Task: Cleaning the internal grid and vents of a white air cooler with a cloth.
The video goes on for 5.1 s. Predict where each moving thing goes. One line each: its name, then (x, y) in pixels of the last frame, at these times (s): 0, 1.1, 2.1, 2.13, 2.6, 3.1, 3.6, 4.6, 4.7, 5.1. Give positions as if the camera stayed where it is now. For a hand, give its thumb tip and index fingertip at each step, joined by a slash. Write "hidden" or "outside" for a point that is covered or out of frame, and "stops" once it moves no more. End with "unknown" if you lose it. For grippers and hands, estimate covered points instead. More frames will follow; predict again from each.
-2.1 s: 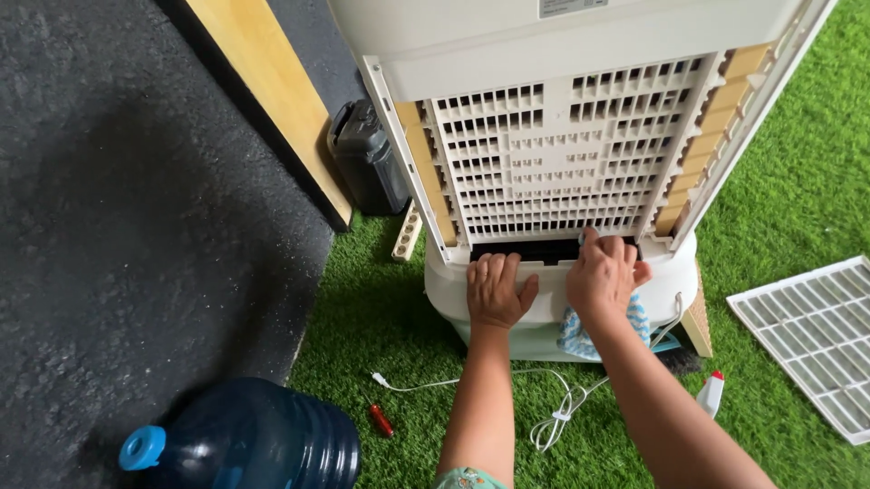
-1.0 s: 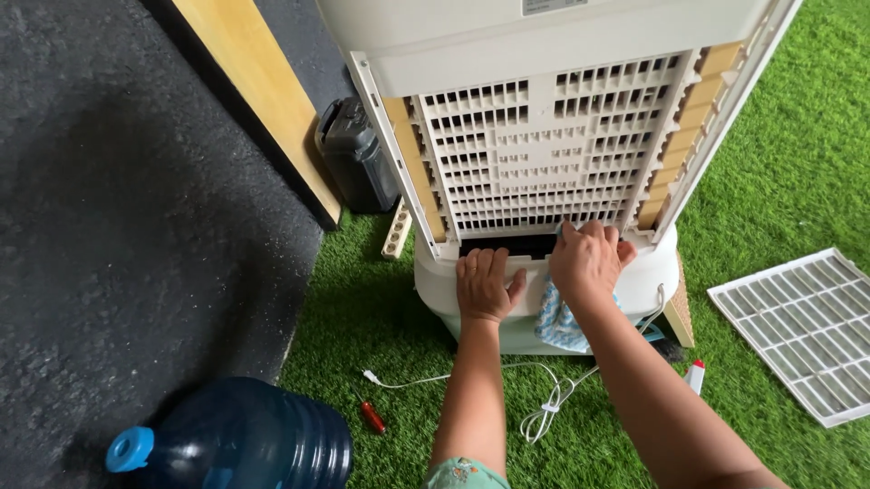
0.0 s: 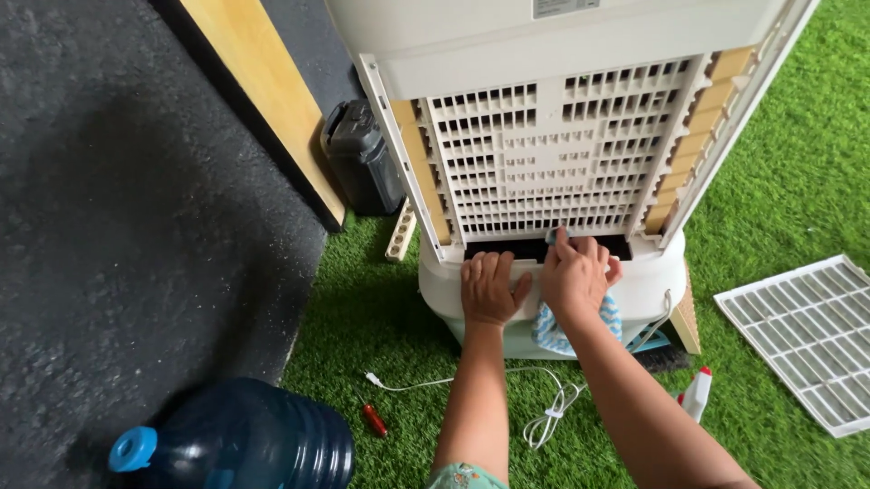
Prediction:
blue and white zigzag cloth: (563, 318) (576, 315) (551, 316) (552, 321) (548, 313) (546, 316) (543, 314) (538, 321) (538, 323) (551, 304)
left hand: (530, 270)/(510, 255) (528, 271)/(509, 252) (529, 271)/(511, 255) (529, 270)/(511, 255) (526, 269)/(512, 254) (529, 269)/(509, 254) (530, 270)/(510, 254) (526, 271)/(509, 251) (523, 270)/(510, 251) (509, 274)/(506, 245)
right hand: (552, 251)/(557, 232) (583, 247)/(610, 238) (534, 262)/(543, 234) (533, 262)/(543, 234) (519, 259)/(546, 226) (531, 259)/(556, 228) (542, 257)/(556, 228) (524, 253)/(529, 228) (522, 256)/(527, 232) (560, 242)/(542, 245)

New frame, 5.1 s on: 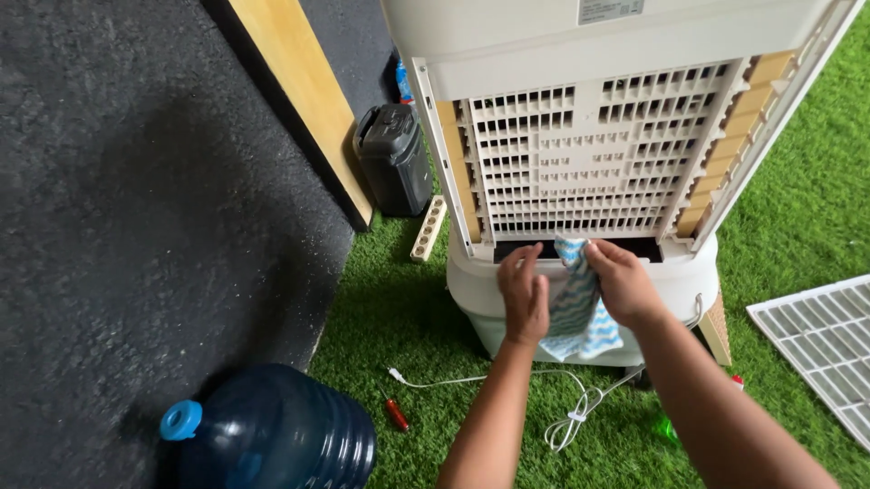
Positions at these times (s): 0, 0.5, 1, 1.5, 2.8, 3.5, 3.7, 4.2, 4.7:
blue and white zigzag cloth: (579, 307) (560, 325) (482, 299) (551, 296) (522, 298) stops
left hand: (540, 274)/(536, 246) (539, 270)/(539, 275) (475, 248)/(473, 262) (533, 244)/(539, 250) (563, 243)/(546, 232) (579, 249)/(558, 229) (575, 242)/(553, 225) (547, 238)/(537, 236) (575, 251)/(559, 235)
right hand: (590, 246)/(572, 248) (612, 254)/(619, 244) (613, 258)/(633, 262) (615, 259)/(638, 264) stops

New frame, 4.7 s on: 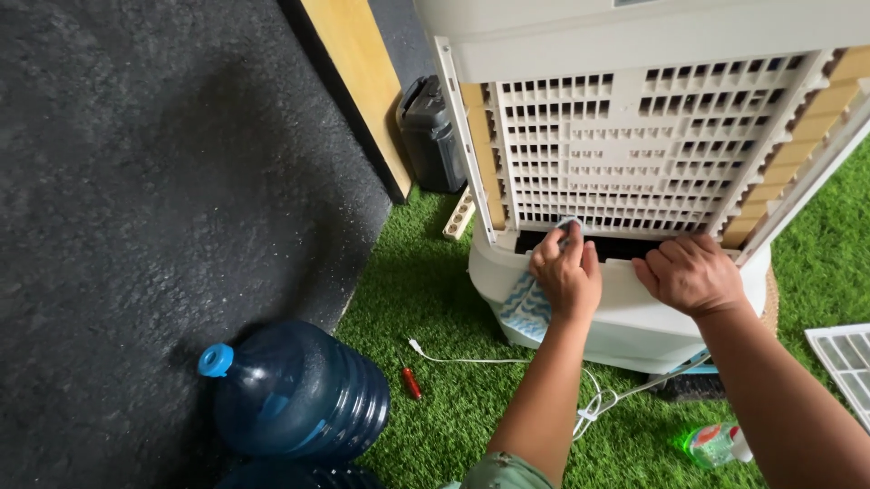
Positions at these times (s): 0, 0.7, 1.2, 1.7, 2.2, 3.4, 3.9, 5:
blue and white zigzag cloth: (533, 292) (535, 290) (537, 293) (538, 294) (536, 291) (535, 289) (522, 290) (514, 287)
left hand: (593, 246)/(579, 227) (584, 242)/(572, 231) (606, 238)/(581, 220) (606, 246)/(575, 230) (600, 248)/(585, 231) (606, 251)/(568, 228) (594, 246)/(554, 221) (588, 243)/(543, 220)

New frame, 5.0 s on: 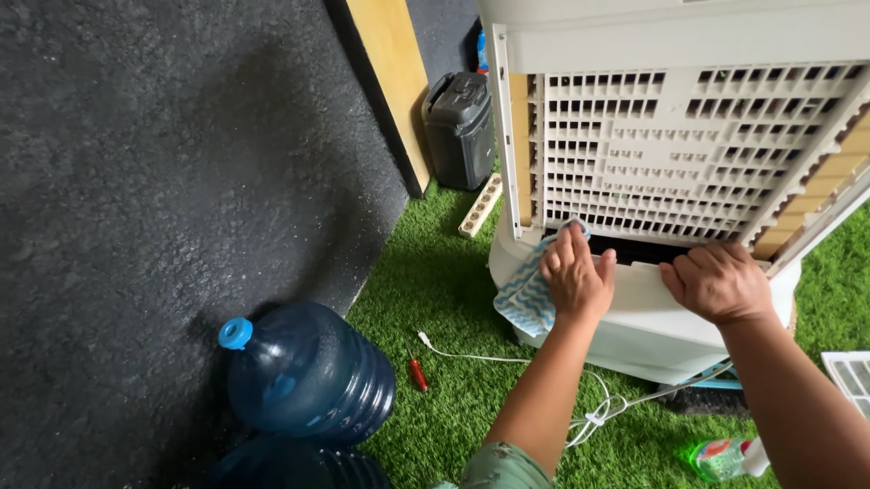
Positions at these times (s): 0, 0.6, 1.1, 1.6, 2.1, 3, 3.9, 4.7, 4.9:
blue and white zigzag cloth: (531, 287) (524, 288) (524, 285) (576, 293) (560, 296) (545, 291) stops
left hand: (609, 249)/(565, 224) (595, 239)/(572, 224) (600, 239)/(577, 254) (517, 237)/(530, 244) (592, 236)/(571, 219) (579, 239)/(566, 218) (569, 235)/(559, 220) (567, 236)/(552, 218) (567, 237)/(552, 224)

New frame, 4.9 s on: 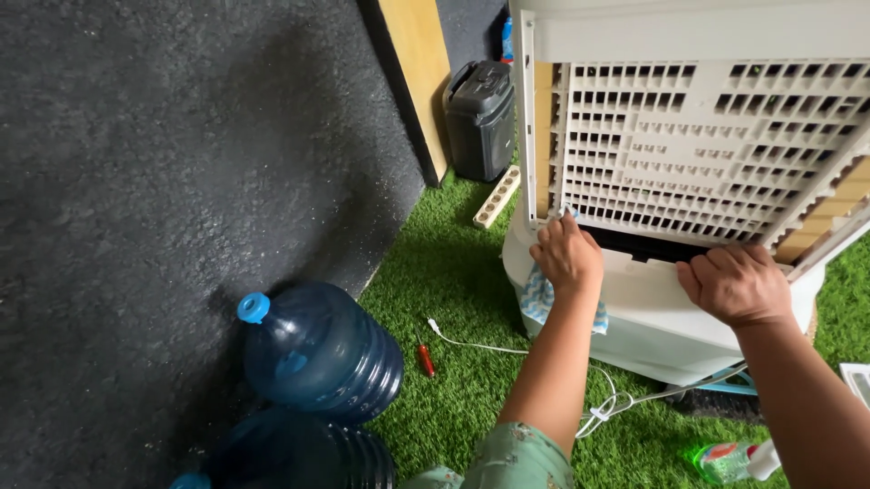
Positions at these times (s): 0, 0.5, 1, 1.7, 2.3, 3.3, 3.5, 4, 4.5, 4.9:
blue and white zigzag cloth: (549, 285) (548, 264) (543, 266) (547, 264) (556, 285) (591, 293) (585, 295) (526, 271) (533, 255) (548, 178)
left hand: (582, 232)/(568, 219) (579, 208)/(569, 190) (582, 206)/(571, 189) (585, 208)/(582, 191) (580, 232)/(571, 214) (646, 246)/(614, 225) (612, 237)/(608, 232) (563, 227)/(557, 203) (545, 203)/(535, 201) (553, 92)/(542, 82)

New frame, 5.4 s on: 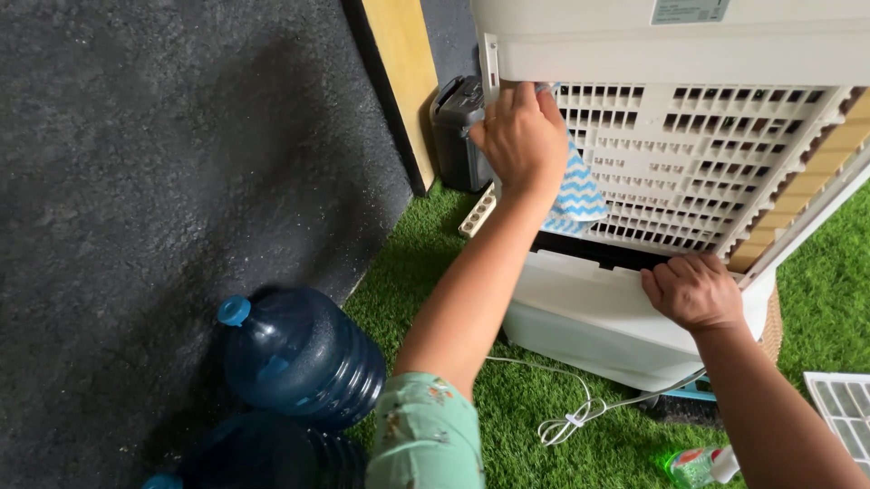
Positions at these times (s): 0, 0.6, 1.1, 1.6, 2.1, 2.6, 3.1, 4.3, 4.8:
blue and white zigzag cloth: (571, 179) (574, 253) (572, 266) (566, 223) (569, 227) (564, 228) (567, 233) (567, 245) (566, 238)
left hand: (546, 92)/(536, 89) (535, 207)/(527, 206) (529, 235)/(532, 245) (550, 172)/(546, 160) (562, 180)/(553, 156) (561, 173)/(547, 160) (562, 184)/(553, 166) (558, 197)/(548, 179) (563, 191)/(551, 169)

